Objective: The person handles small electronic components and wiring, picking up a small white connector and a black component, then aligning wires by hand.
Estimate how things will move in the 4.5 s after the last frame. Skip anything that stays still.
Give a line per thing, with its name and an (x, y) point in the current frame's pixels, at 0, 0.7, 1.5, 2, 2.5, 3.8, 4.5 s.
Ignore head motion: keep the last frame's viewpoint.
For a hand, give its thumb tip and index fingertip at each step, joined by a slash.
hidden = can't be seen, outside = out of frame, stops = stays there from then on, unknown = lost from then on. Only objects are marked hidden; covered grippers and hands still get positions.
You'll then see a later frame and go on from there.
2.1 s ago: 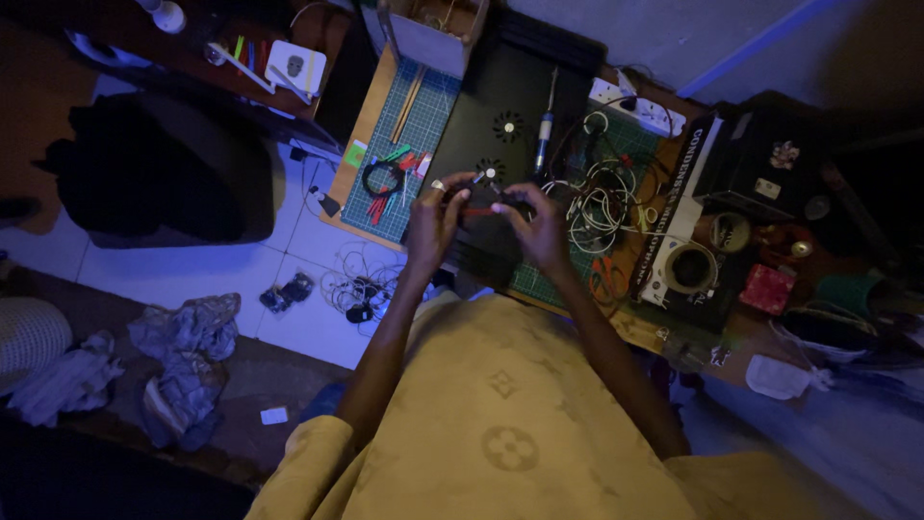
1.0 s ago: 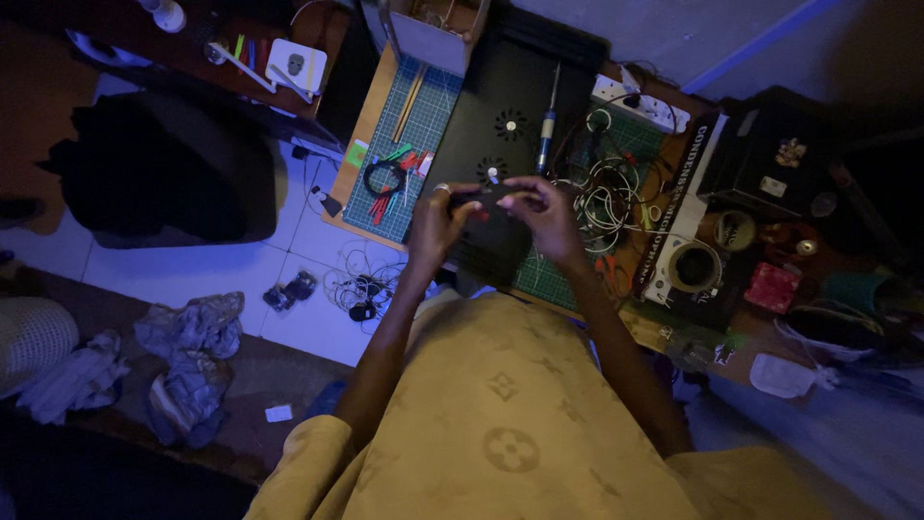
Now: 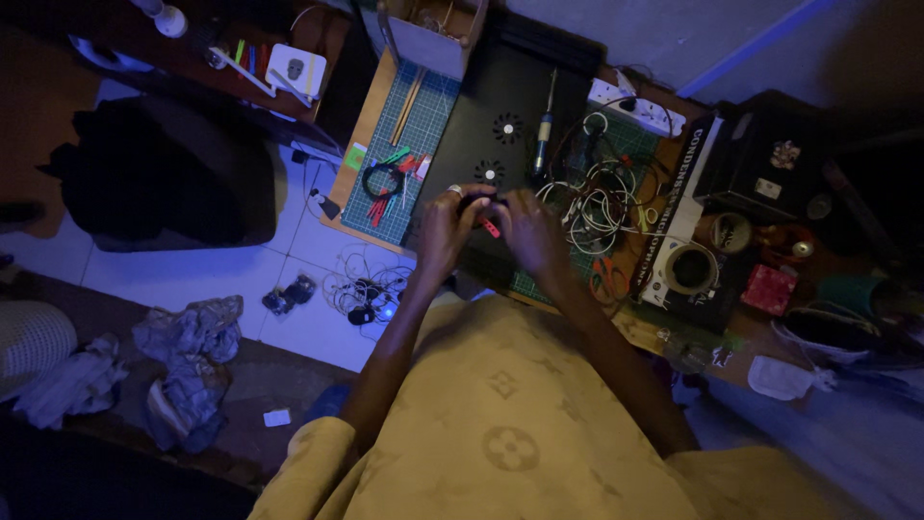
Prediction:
coiled black cable with red tie: (485, 211) (482, 220) (489, 135) (449, 182) stops
long black cable with red tie: hidden hidden hidden hidden hidden (691, 212) (750, 220)
left hand: (483, 202)/(487, 192) (479, 217)/(484, 210) (485, 140)/(473, 128) (441, 159)/(436, 153) (552, 223)/(543, 208) (544, 221)/(539, 214) (622, 221)/(610, 226)
right hand: (498, 208)/(509, 199) (492, 220)/(491, 210) (582, 254)/(589, 245) (584, 256)/(586, 252) (621, 215)/(629, 198) (683, 227)/(680, 222) outside

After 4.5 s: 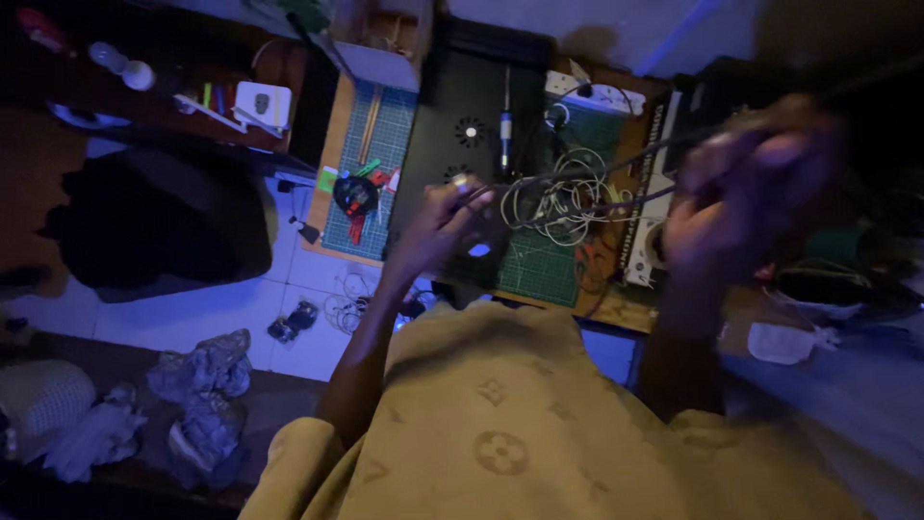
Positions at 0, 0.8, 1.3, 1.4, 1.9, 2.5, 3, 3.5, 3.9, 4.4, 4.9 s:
long black cable with red tie: (577, 181) (398, 234) (431, 182) (436, 175) (437, 173) (390, 160) (439, 196) (438, 218) (444, 225) (450, 237) (457, 231)
left hand: (489, 199)/(484, 207) (377, 195)/(400, 211) (392, 175)/(378, 175) (399, 183)/(404, 190) (408, 172)/(421, 204) (375, 147)/(394, 154) (444, 212)/(435, 223) (441, 235)/(443, 253) (437, 226)/(437, 220) (440, 262)/(439, 236) (442, 233)/(454, 221)
right hand: (776, 138)/(750, 132) (489, 156)/(493, 133) (468, 195)/(460, 192) (473, 183)/(465, 182) (444, 185)/(452, 136) (474, 223)/(469, 214) (474, 200)/(473, 193) (452, 244)/(433, 196) (456, 222)/(450, 215) (456, 218)/(453, 228) (469, 199)/(472, 225)

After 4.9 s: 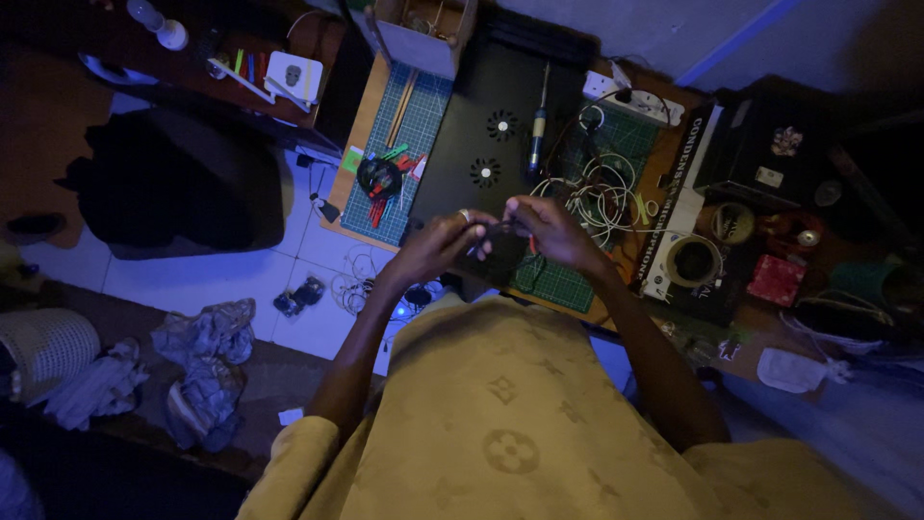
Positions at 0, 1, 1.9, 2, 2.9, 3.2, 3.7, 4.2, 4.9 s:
long black cable with red tie: (498, 235) (479, 220) (483, 221) (482, 221) (487, 212) (477, 206) (467, 223) (398, 206) (480, 202)
left hand: (483, 237)/(496, 226) (479, 230)/(464, 204) (465, 221)/(470, 211) (462, 221)/(466, 213) (470, 232)/(480, 225) (440, 211)/(455, 212) (441, 228)/(452, 236) (361, 207)/(380, 222) (444, 199)/(462, 203)
right hand: (515, 205)/(513, 231) (499, 224)/(498, 217) (503, 227)/(502, 221) (503, 226)/(500, 220) (497, 204)/(499, 197) (537, 225)/(537, 192) (623, 171)/(625, 161) (713, 182)/(718, 182) (520, 200)/(507, 201)

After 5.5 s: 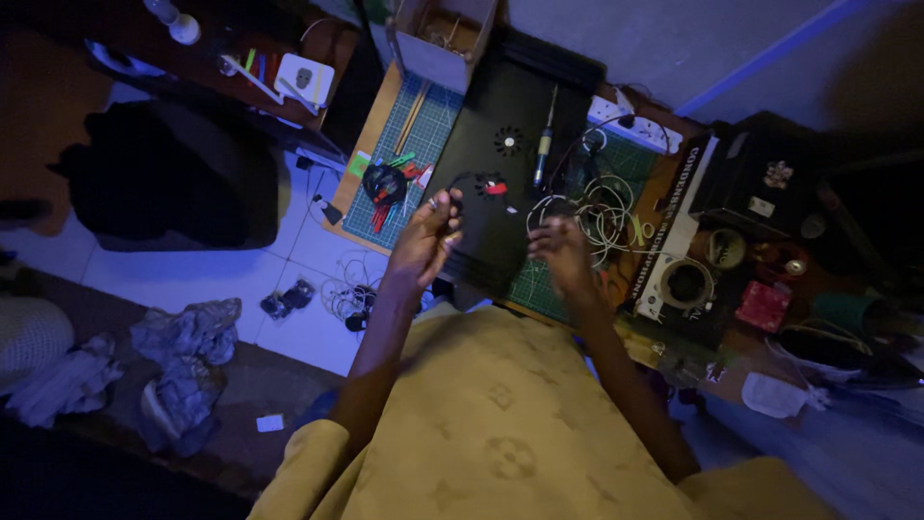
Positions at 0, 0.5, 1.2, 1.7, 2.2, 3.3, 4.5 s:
long black cable with red tie: (469, 185) (459, 176) (487, 212) (460, 190) (411, 181) (498, 199) (413, 183)
left hand: (442, 196)/(459, 199) (431, 186)/(448, 186) (468, 203)/(483, 208) (436, 193)/(447, 194) (377, 176)/(391, 181) (495, 219)/(496, 179) (398, 176)/(409, 196)
right hand: (560, 219)/(547, 223) (569, 219)/(555, 225) (507, 210)/(493, 202) (544, 262)/(537, 245) (761, 262)/(758, 244) (523, 208)/(519, 204) (610, 207)/(604, 223)

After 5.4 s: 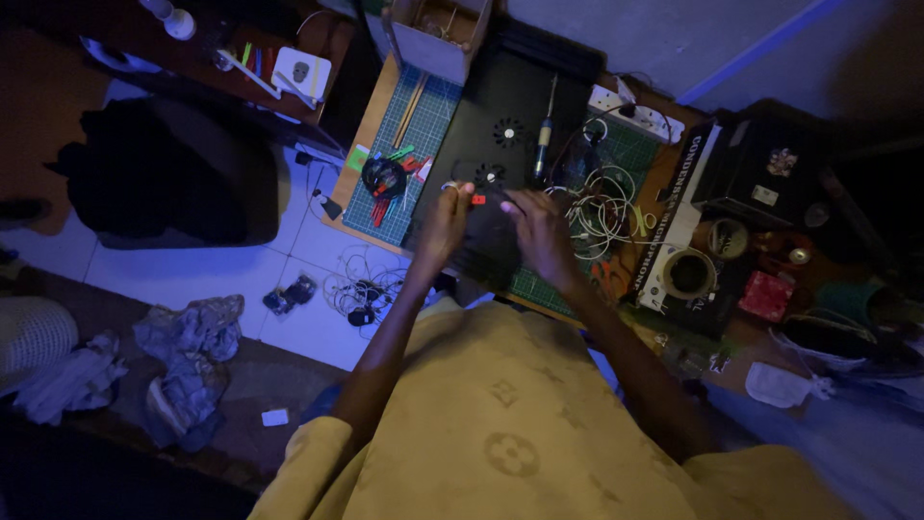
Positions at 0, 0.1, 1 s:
long black cable with red tie: (469, 191) (461, 185) (476, 240)
left hand: (468, 185)/(467, 198) (461, 183)/(459, 197) (464, 225)/(472, 232)
right hand: (504, 209)/(501, 199) (522, 208)/(513, 190) (826, 154)/(819, 152)

